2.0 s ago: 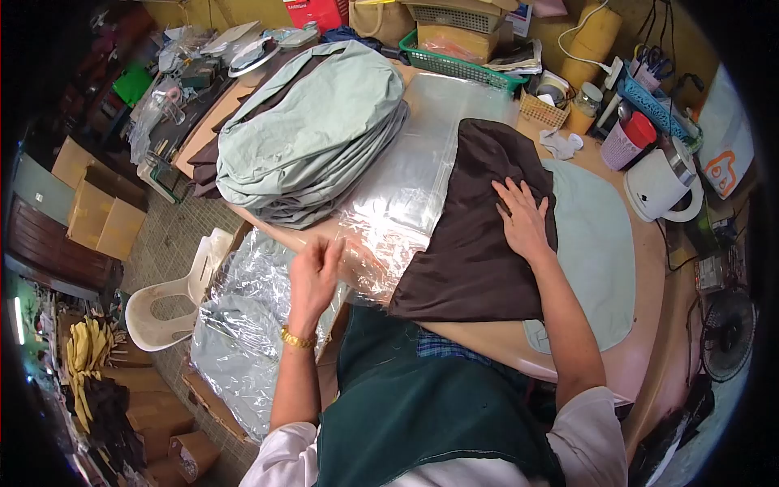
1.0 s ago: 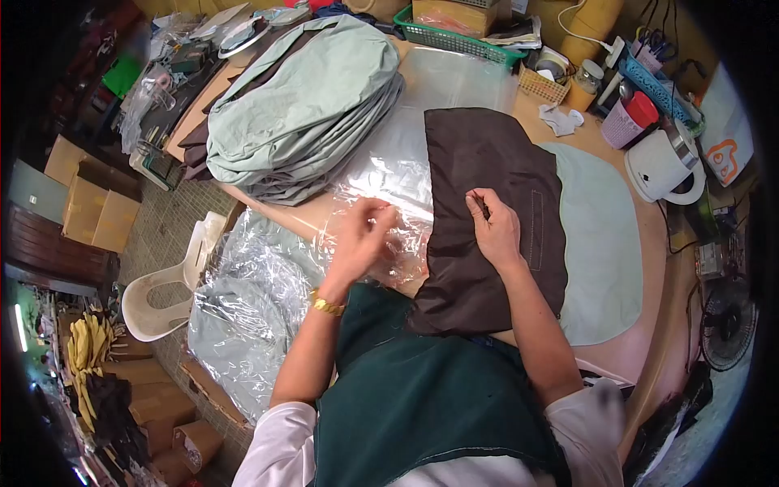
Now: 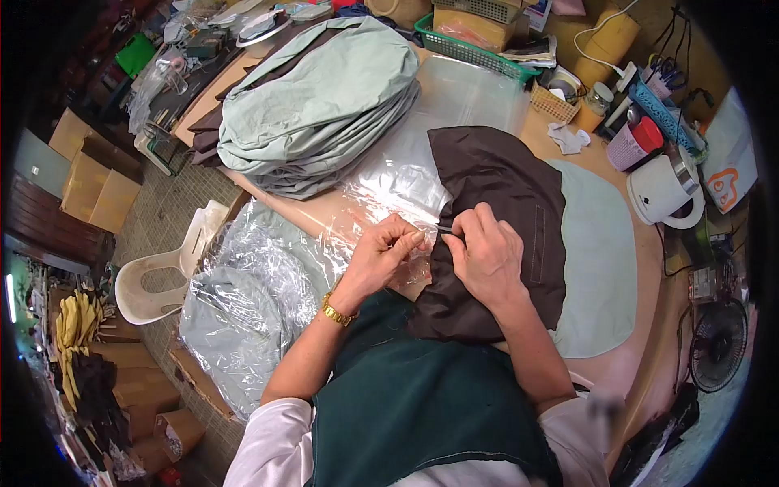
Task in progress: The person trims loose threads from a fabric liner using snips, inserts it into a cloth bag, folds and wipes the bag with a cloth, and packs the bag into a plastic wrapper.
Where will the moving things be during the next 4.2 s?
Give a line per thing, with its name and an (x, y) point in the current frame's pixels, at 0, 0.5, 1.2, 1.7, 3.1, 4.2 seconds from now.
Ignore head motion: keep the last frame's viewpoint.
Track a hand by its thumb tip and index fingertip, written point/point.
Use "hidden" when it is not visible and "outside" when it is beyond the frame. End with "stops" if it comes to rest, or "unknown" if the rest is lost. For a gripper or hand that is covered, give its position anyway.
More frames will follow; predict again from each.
small black thread snips: (449, 230) (449, 226) (503, 191) (494, 148) (448, 201) (499, 179)
left hand: (419, 236)/(420, 247) (409, 216)/(421, 227) (446, 205)/(435, 217) (467, 181)/(444, 174) (405, 194)/(410, 218) (372, 182)/(385, 196)
right hand: (449, 239)/(458, 229) (452, 237)/(455, 220) (495, 182)/(497, 173) (473, 141)/(482, 141) (448, 210)/(451, 192) (484, 173)/(499, 169)

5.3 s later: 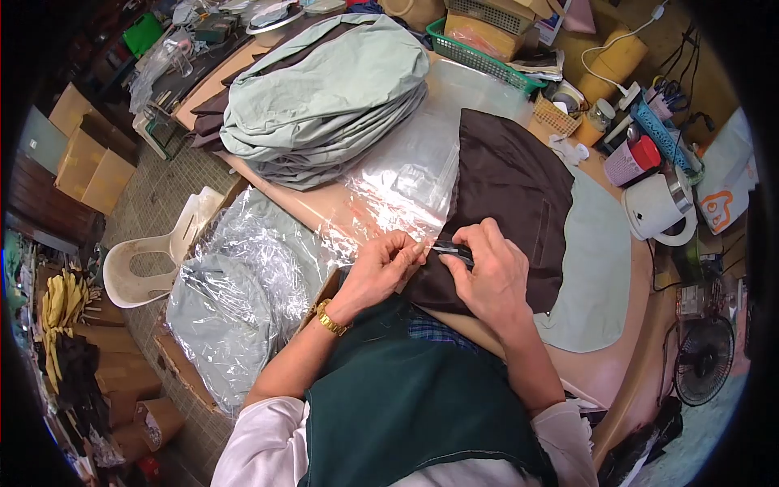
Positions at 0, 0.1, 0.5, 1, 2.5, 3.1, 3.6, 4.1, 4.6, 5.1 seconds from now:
small black thread snips: (452, 250) (449, 244) (446, 253) (483, 218) (467, 233) (493, 235) (442, 267) (496, 258) (494, 259) (443, 275)
left hand: (418, 246)/(419, 261) (423, 250)/(421, 266) (421, 243)/(421, 260) (452, 261)/(441, 235) (423, 281)/(406, 284) (399, 252)/(406, 264) (408, 258)/(409, 274) (408, 251)/(406, 239) (419, 266)/(413, 278) (425, 273)/(416, 292)
right hand: (450, 258)/(461, 243) (447, 252)/(460, 241) (448, 259)/(461, 247) (473, 215)/(490, 203) (459, 237)/(470, 220) (481, 230)/(488, 222) (441, 274)/(455, 271) (481, 257)/(499, 240) (479, 261)/(491, 247) (443, 285)/(453, 275)

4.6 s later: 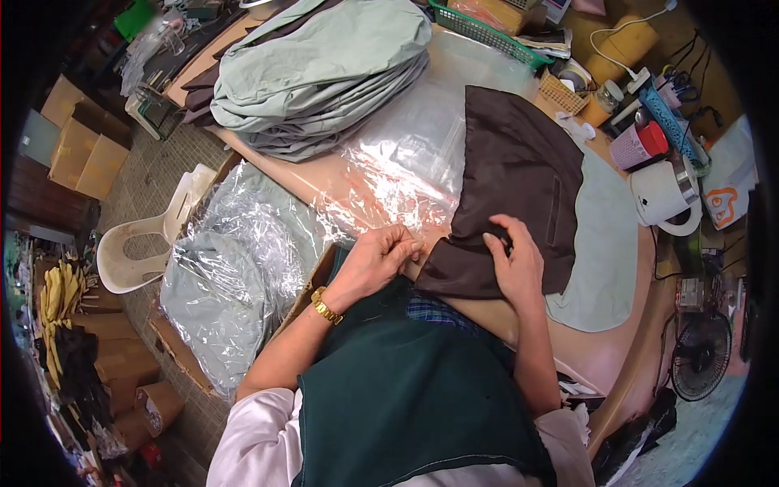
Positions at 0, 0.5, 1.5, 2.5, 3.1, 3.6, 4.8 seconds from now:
pale green cloth bag with dark brown lining: (538, 207) (537, 210) (555, 216) (559, 210) (562, 214) (518, 214) hidden
small black thread snips: (499, 236) (446, 251) hidden (512, 199) (544, 200) (582, 214) (564, 121)
left hand: (419, 241)/(413, 254) (426, 249)/(417, 269) (422, 239)/(420, 237) (440, 218)/(445, 228) (449, 238)/(456, 232) (285, 208)/(300, 209) unknown
right hand: (484, 237)/(496, 224) (446, 262)/(456, 252) (528, 168)/(526, 181) (493, 191)/(503, 194) (520, 187)/(527, 191) (560, 216)/(566, 207) unknown

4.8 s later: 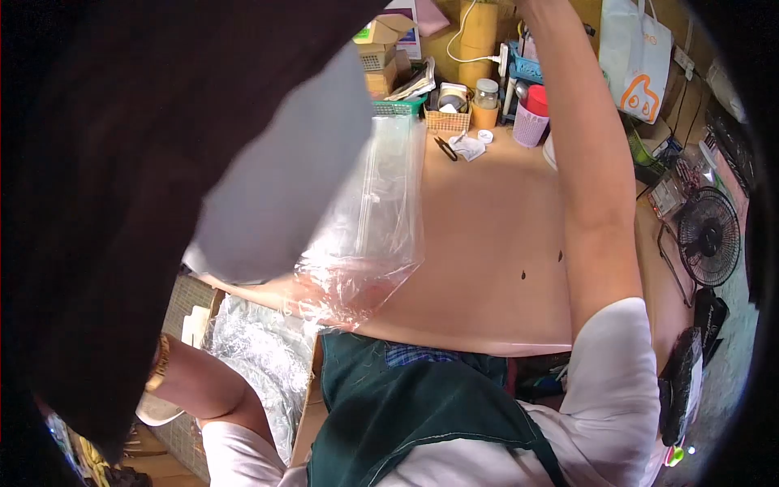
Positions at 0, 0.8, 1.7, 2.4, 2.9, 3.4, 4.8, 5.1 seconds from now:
pale green cloth bag with dark brown lining: (207, 158) (336, 241) (354, 258) (361, 266) (364, 243) (330, 161) (336, 100) (328, 131)
left hand: (147, 374)/(139, 324) (406, 316)/(405, 299) (402, 289)/(406, 273) (399, 284)/(380, 269) (414, 281)/(434, 258) (336, 251)/(315, 239) (283, 235)/(275, 221) (279, 233)/(288, 176)
right hand: outside (453, 238)/(452, 224) (431, 270)/(427, 244) (440, 300)/(444, 276) (393, 288)/(381, 268) (393, 201)/(387, 172) (489, 224)/(472, 177) (441, 213)/(462, 160)

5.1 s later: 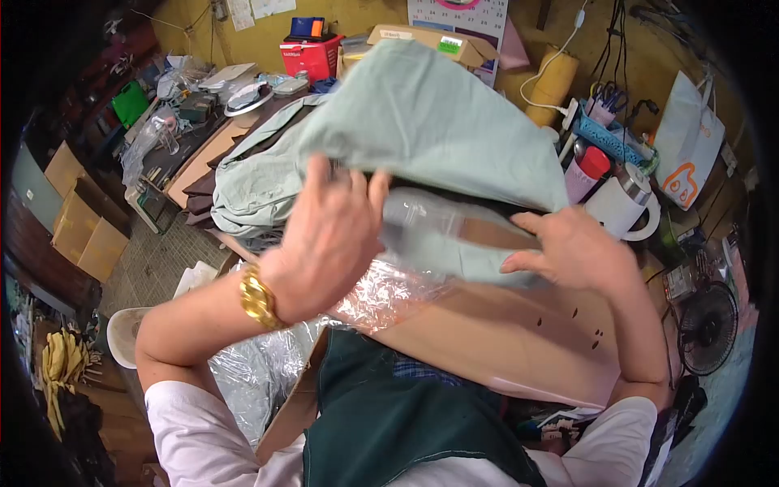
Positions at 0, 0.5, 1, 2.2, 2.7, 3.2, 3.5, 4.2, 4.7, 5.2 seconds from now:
pale green cloth bag with dark brown lining: (432, 140) (428, 260) (435, 261) (461, 258) (463, 260) (447, 270) (441, 268) (439, 290) (464, 282) (469, 235)
left hand: (349, 223)/(375, 170) (422, 312)/(423, 286) (454, 274)/(458, 241) (430, 336)/(420, 326) (423, 342)/(413, 336) (344, 270)/(332, 245) (363, 217)/(361, 222) (366, 267)/(367, 266) (370, 231)/(370, 228) (406, 297)/(403, 277)
right hand: (507, 250)/(532, 205) (419, 354)/(430, 316) (417, 363)/(426, 316) (426, 341)/(438, 325) (457, 321)/(458, 323) (557, 288)/(560, 282) (503, 215)/(500, 213) (522, 254)/(527, 250) (569, 226)/(567, 224) (505, 309)/(505, 300)

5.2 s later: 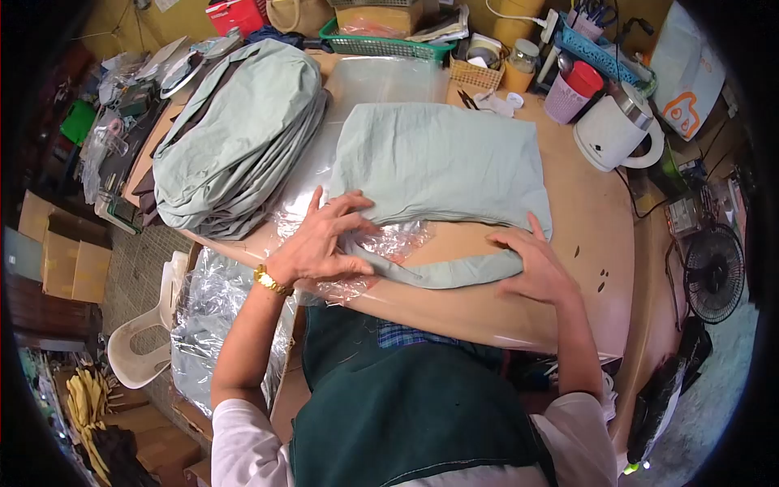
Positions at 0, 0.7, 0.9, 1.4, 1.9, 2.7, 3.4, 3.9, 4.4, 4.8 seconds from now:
pale green cloth bag with dark brown lining: (441, 173) (457, 161) (461, 163) (474, 159) (476, 164) (467, 167) (453, 165) (440, 159) (443, 166) (442, 169)
left hand: (371, 262)/(366, 236) (401, 221)/(390, 203) (416, 252)/(438, 264) (432, 229)/(447, 226) (438, 238)/(432, 248) (436, 234)/(435, 231) (382, 196)/(403, 192) (407, 217)/(415, 228) (456, 248)/(449, 261) (462, 261)/(455, 281)
right hand: (495, 259)/(494, 247) (451, 228)/(456, 229) (481, 219)/(476, 226) (483, 239)/(493, 224) (456, 189)/(461, 188) (481, 204)/(490, 216) (487, 251)/(494, 251) (479, 245)/(484, 243) (469, 214)/(474, 221) (470, 212)/(474, 229)

